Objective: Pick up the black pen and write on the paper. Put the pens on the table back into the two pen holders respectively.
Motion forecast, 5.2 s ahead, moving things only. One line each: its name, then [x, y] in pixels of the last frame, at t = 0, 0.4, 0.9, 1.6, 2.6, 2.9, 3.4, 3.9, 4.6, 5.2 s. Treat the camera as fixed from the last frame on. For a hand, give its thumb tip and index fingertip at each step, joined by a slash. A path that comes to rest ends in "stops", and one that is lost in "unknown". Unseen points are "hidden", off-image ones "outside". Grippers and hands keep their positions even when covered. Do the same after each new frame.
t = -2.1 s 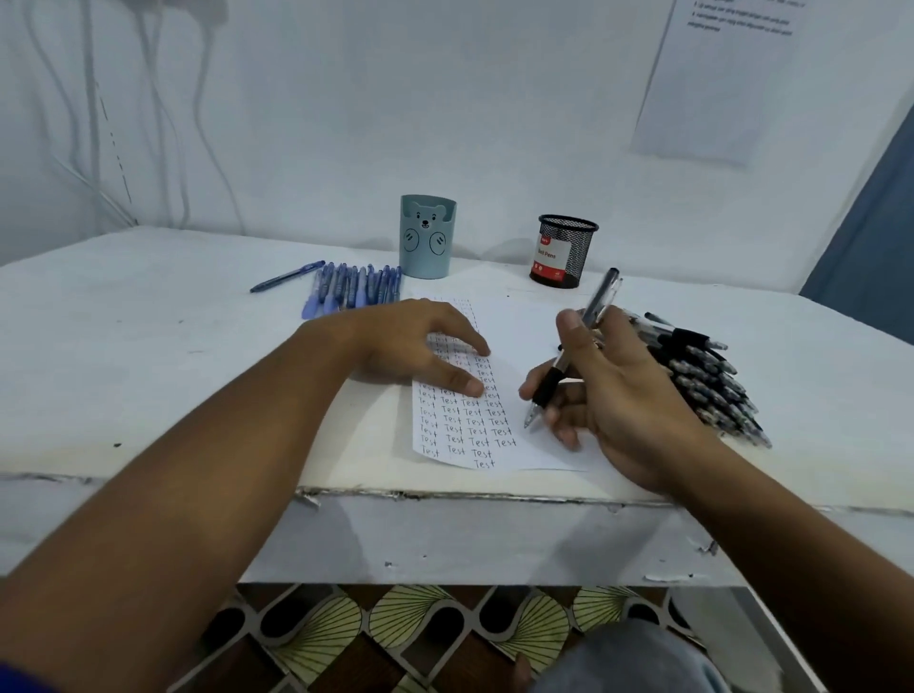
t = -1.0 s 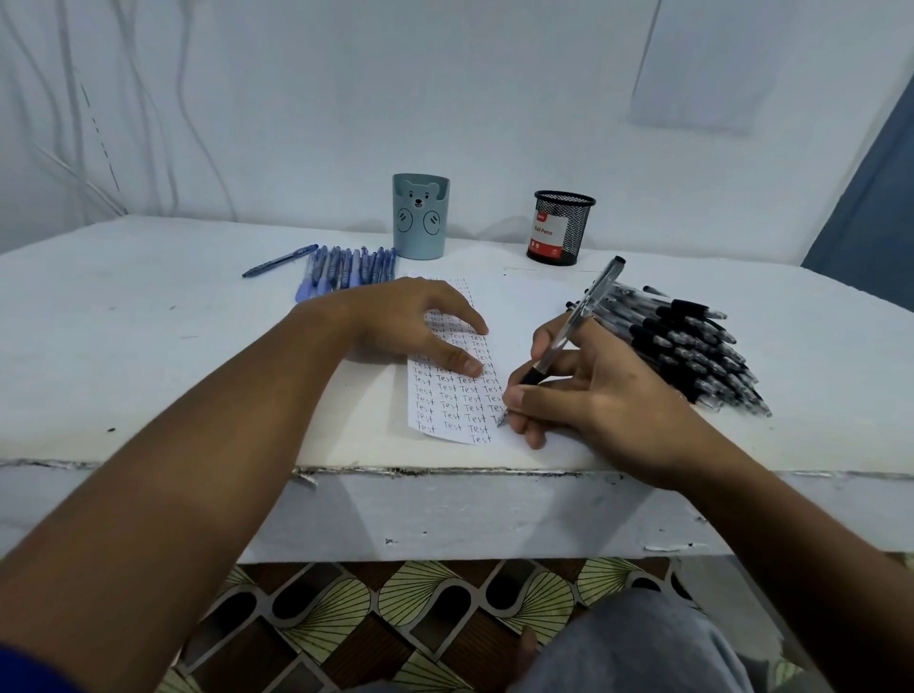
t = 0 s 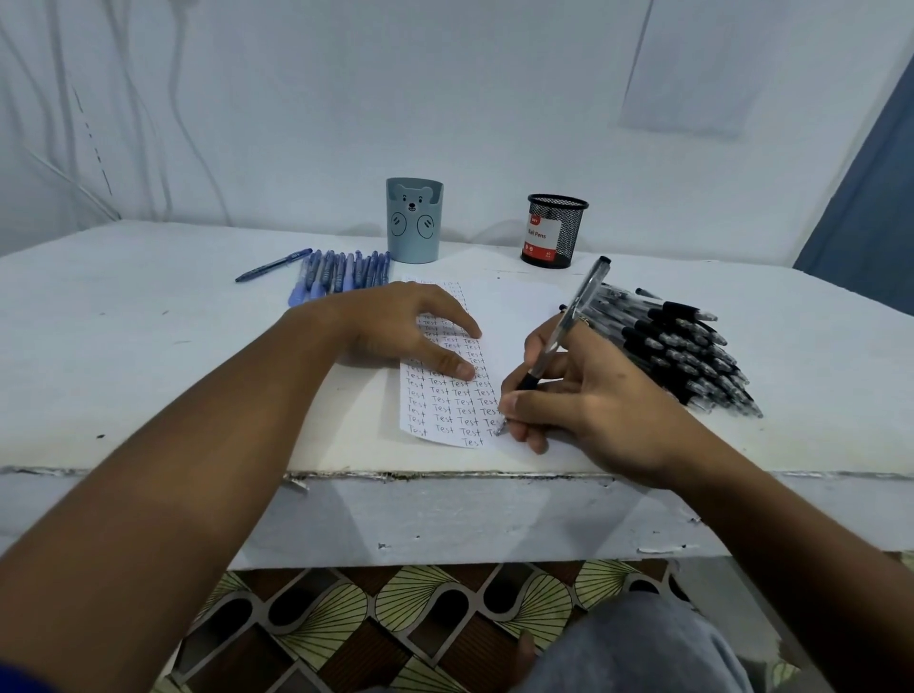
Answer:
black pen: [556, 342] [561, 339] [567, 337] [578, 328] [663, 246] [666, 274] hidden hidden hidden hidden
black mesh pen holder: [551, 231] [551, 231] [551, 231] [551, 231] [551, 231] [551, 231] [551, 231] [551, 231] [557, 231] [539, 198]
left hand: [478, 371]/[485, 333] [477, 371]/[484, 334] [475, 371]/[484, 335] [470, 329]/[475, 327] [465, 320]/[472, 305] [468, 312]/[471, 309] [510, 296]/[502, 287] [536, 262]/[536, 214] [551, 227]/[555, 192] [543, 204]/[523, 195]
right hand: [508, 406]/[531, 363] [512, 403]/[534, 361] [513, 395]/[539, 357] [556, 301]/[554, 342] [643, 234]/[644, 242] [634, 273]/[647, 276] [621, 268]/[653, 293] [596, 280]/[633, 297] [585, 311]/[614, 317] [580, 317]/[615, 317]

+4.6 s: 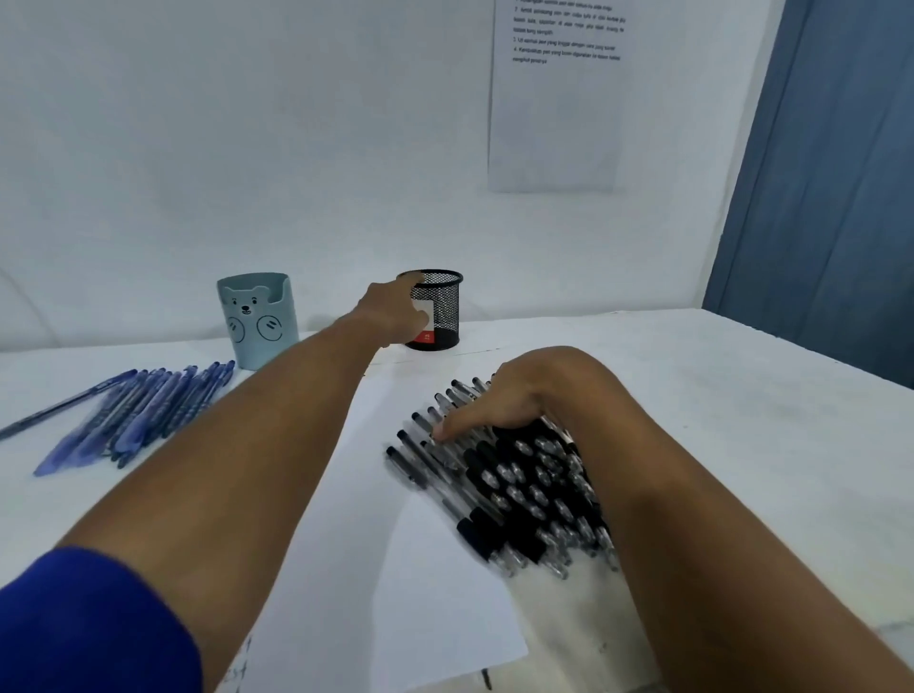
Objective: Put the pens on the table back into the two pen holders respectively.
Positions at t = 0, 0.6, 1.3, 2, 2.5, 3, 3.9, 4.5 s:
black mesh pen holder: [431, 310] [389, 284] [317, 378] [303, 385] [304, 376] [323, 364] stops
large bunch of black pens: hidden hidden [496, 427] [476, 403] [452, 318] [456, 169] [380, 277] [377, 321]
left hand: [417, 310]/[420, 270] [388, 292]/[364, 285] [311, 367]/[277, 333] [323, 395]/[250, 319] [318, 391]/[246, 306] [334, 417]/[279, 316] [334, 420]/[296, 324] [329, 416]/[288, 328]
right hand: [434, 424]/[489, 412] [428, 433]/[487, 414] [437, 428]/[480, 412] [438, 427]/[452, 391] [406, 334]/[411, 270] [400, 143]/[461, 105] [334, 262]/[390, 244] [344, 292]/[398, 291]

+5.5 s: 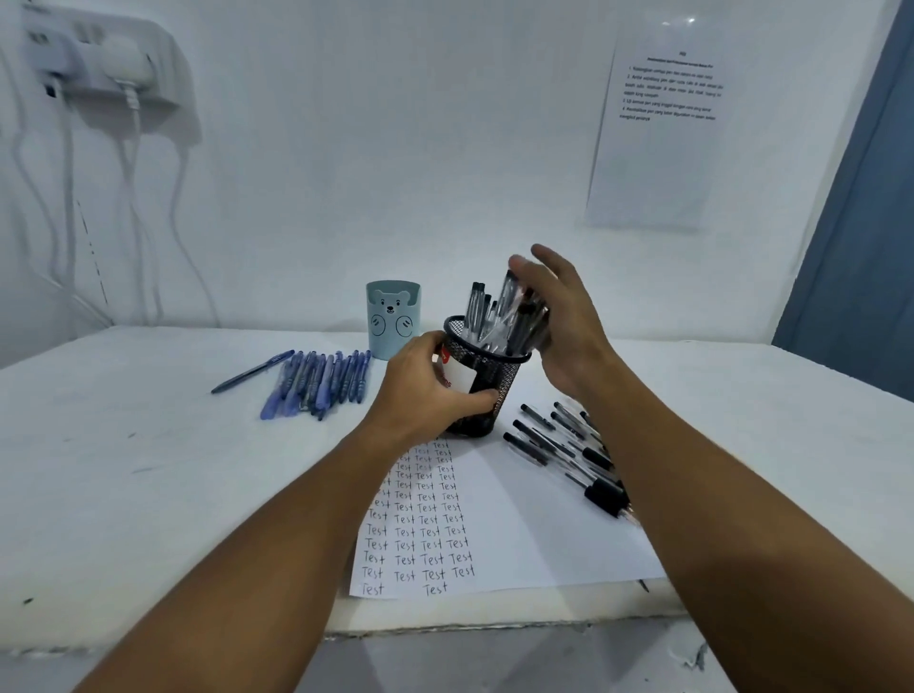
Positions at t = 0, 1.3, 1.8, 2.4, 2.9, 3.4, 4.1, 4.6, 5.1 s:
black mesh pen holder: [477, 379] [474, 378] [456, 368] [457, 368] [457, 370] [456, 370] [457, 364] [462, 359] [465, 360]
medium bunch of black pens: hidden hidden [640, 452] [611, 444] [597, 436] [589, 422] [637, 254] [607, 201] [569, 248]
left hand: [496, 393]/[466, 343] [492, 391]/[460, 350] [478, 383]/[444, 340] [477, 387]/[443, 334] [476, 387]/[443, 332] [474, 386]/[442, 330] [479, 390]/[444, 331] [483, 390]/[442, 321] [484, 394]/[444, 318]
right hand: [506, 260]/[522, 248] [483, 309]/[473, 297] [566, 393]/[609, 385] [562, 447]/[600, 438] [559, 442]/[585, 430] [576, 432]/[580, 415] [604, 223]/[636, 208] [599, 162]/[623, 167] [567, 206]/[593, 213]

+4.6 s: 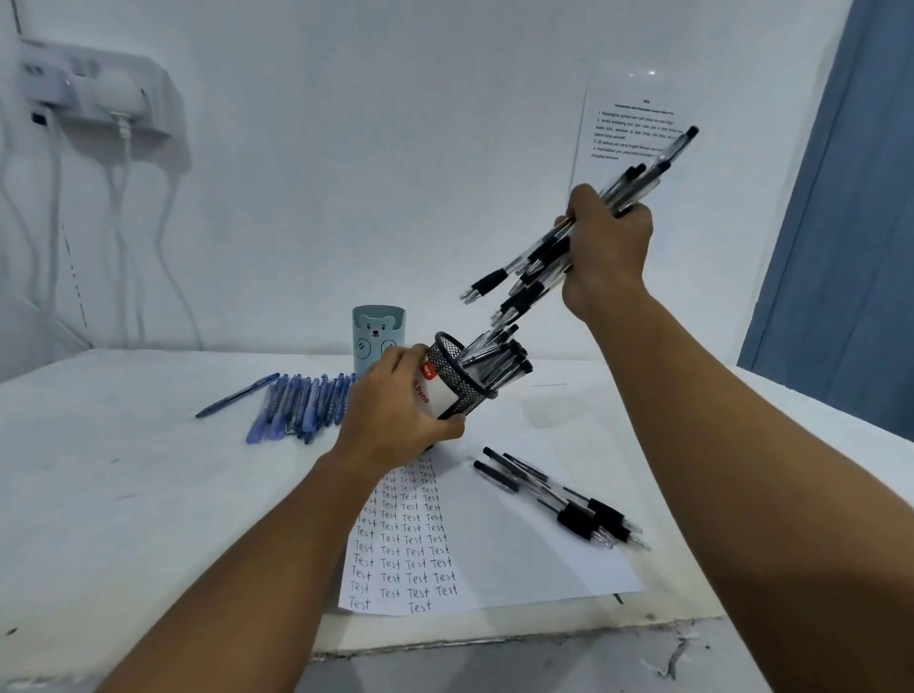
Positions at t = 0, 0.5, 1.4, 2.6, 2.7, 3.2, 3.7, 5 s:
medium bunch of black pens: [578, 239] [545, 279] [552, 275] [499, 307] [500, 308] [488, 330] [487, 337] [478, 330]
left hand: [466, 413]/[427, 346] [467, 417]/[428, 344] [472, 418]/[432, 350] [471, 416]/[432, 348] [470, 416]/[432, 348] [468, 415]/[429, 348] [465, 412]/[426, 345] [467, 411]/[435, 365]
right hand: [570, 204]/[592, 208] [542, 242]/[566, 248] [550, 241]/[571, 239] [472, 297]/[517, 237] [474, 299]/[516, 237] [491, 238]/[499, 254] [508, 284]/[543, 233] [457, 306]/[506, 242]

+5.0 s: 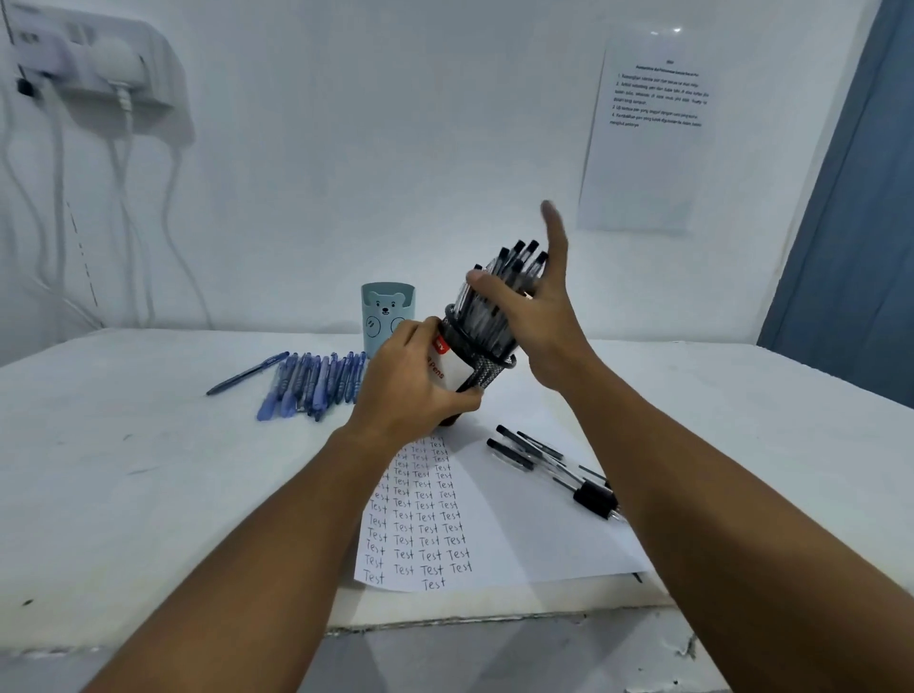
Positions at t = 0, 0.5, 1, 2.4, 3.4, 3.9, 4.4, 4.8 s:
black mesh pen holder: [463, 361] [452, 362] [462, 362] [437, 356] [445, 358] [454, 361] stops
medium bunch of black pens: [491, 304] [474, 315] hidden hidden hidden hidden hidden hidden
small bunch of black pens: [563, 474] [563, 474] [563, 474] [573, 477] [603, 402] [596, 215] [531, 277] [527, 280]
left hand: [480, 388]/[446, 342] [471, 385]/[435, 337] [480, 394]/[443, 330] [455, 396]/[418, 327] [465, 394]/[426, 328] [467, 400]/[433, 331] stops
right hand: [469, 279]/[521, 211] [514, 279]/[499, 260] [494, 245]/[499, 237] [516, 481]/[543, 464] [573, 385]/[575, 397] [610, 201]/[612, 182] [556, 249]/[582, 227] [540, 270]/[570, 222]

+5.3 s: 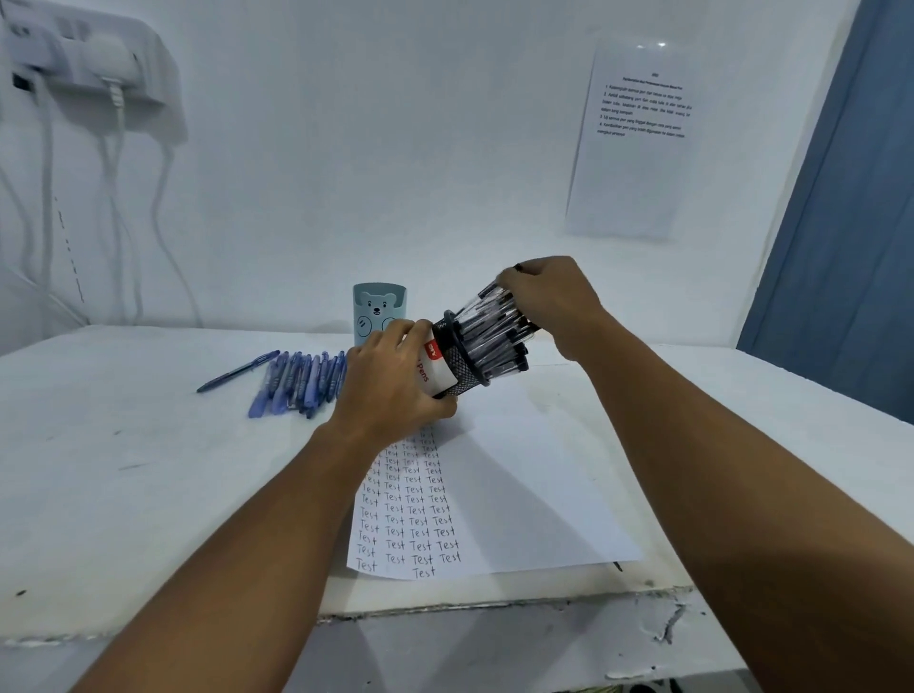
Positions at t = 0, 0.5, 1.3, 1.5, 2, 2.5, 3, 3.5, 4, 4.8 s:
black mesh pen holder: [447, 359] [445, 360] [458, 360] [460, 363] [464, 365] [460, 372] [458, 381] [500, 373] [517, 361] [523, 355]
left hand: [456, 394]/[426, 330] [454, 397]/[424, 333] [477, 379]/[442, 332] [481, 383]/[450, 335] [485, 388]/[456, 338] [474, 388]/[450, 343] [476, 396]/[462, 344] [430, 447]/[417, 399] [417, 444]/[412, 405] [412, 444]/[410, 407]
right hand: [504, 277]/[510, 301] [484, 269]/[475, 274] [485, 269]/[473, 221] [493, 247]/[468, 242] [496, 252]/[463, 263] [524, 255]/[497, 251] [464, 372]/[507, 284] [483, 353]/[544, 277] [507, 339]/[567, 284] [504, 364]/[573, 301]

